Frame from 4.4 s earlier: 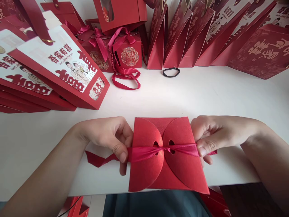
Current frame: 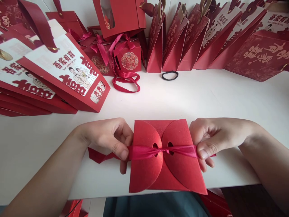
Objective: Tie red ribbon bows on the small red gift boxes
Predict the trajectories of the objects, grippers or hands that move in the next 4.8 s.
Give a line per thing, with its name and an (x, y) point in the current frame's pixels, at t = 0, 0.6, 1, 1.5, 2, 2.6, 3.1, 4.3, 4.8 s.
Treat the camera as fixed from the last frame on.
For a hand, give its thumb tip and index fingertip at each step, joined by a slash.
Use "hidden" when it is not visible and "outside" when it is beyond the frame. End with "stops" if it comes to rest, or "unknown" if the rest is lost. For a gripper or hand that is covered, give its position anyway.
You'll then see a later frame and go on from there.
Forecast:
small red gift box with petal flaps: (165, 156) (163, 156) (160, 156) (160, 157) (160, 165) (162, 168) (167, 187) (157, 156) (154, 125)
red satin ribbon: (163, 150) (161, 149) (160, 150) (160, 151) (159, 157) (160, 160) (158, 160) (153, 121) (145, 98)
left hand: (128, 159)/(124, 157) (130, 160)/(133, 161) (132, 159)/(132, 162) (130, 161)/(131, 162) (129, 165)/(131, 163) (121, 168)/(107, 166) (120, 175)/(124, 147) (164, 101)/(157, 111) (146, 79)/(143, 83)
right hand: (199, 158)/(203, 173) (224, 133)/(200, 138) (221, 141)/(221, 157) (208, 120)/(202, 129) (197, 159)/(206, 161) (240, 194)/(222, 178) (170, 151)/(162, 155) (156, 124)/(153, 130) (146, 94)/(146, 100)

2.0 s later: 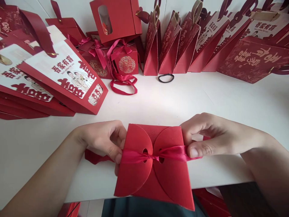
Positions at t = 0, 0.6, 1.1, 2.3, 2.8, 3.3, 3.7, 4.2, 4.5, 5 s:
small red gift box with petal flaps: (154, 164) (155, 167) (159, 184) (151, 155) (149, 126) (150, 123) (152, 124) (153, 126) (153, 124) (152, 126)
red satin ribbon: (154, 157) (154, 159) (150, 158) (147, 122) (140, 100) (145, 98) (147, 103) (149, 100) (151, 97) (149, 100)
left hand: (124, 165)/(127, 164) (117, 168)/(104, 166) (115, 174)/(119, 147) (156, 103)/(151, 112) (140, 83)/(138, 87) (142, 102)/(142, 104) (146, 108)/(145, 111) (153, 103)/(150, 107) (150, 101)/(149, 103) (151, 103)/(148, 110)
right hand: (188, 157)/(198, 159) (224, 187)/(211, 175) (158, 148)/(154, 153) (149, 125)/(147, 131) (140, 97)/(141, 102) (148, 98)/(149, 103) (152, 103)/(156, 108) (155, 97)/(154, 102) (156, 97)/(154, 100) (156, 99)/(154, 103)

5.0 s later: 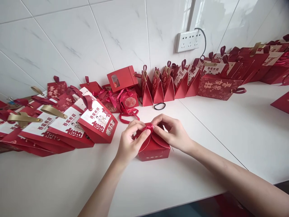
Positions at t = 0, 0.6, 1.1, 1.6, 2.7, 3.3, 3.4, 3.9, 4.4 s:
red satin ribbon: (149, 127) (150, 125) (148, 127) (148, 127) (148, 129) (148, 130) (149, 130) (150, 132) (150, 132)
left hand: (150, 129)/(149, 133) (146, 129)/(146, 127) (149, 130)/(148, 131) (149, 129)/(143, 131) (144, 126)/(138, 134) (142, 128)/(136, 133) (142, 128)/(135, 133) (143, 131)/(136, 136) (139, 134)/(133, 138)
right hand: (153, 125)/(152, 128) (152, 126)/(152, 128) (151, 126)/(151, 129) (151, 125)/(152, 128) (152, 135)/(153, 134) (156, 131)/(155, 135) (157, 131)/(156, 135) (162, 130)/(160, 137) (165, 131)/(164, 137)

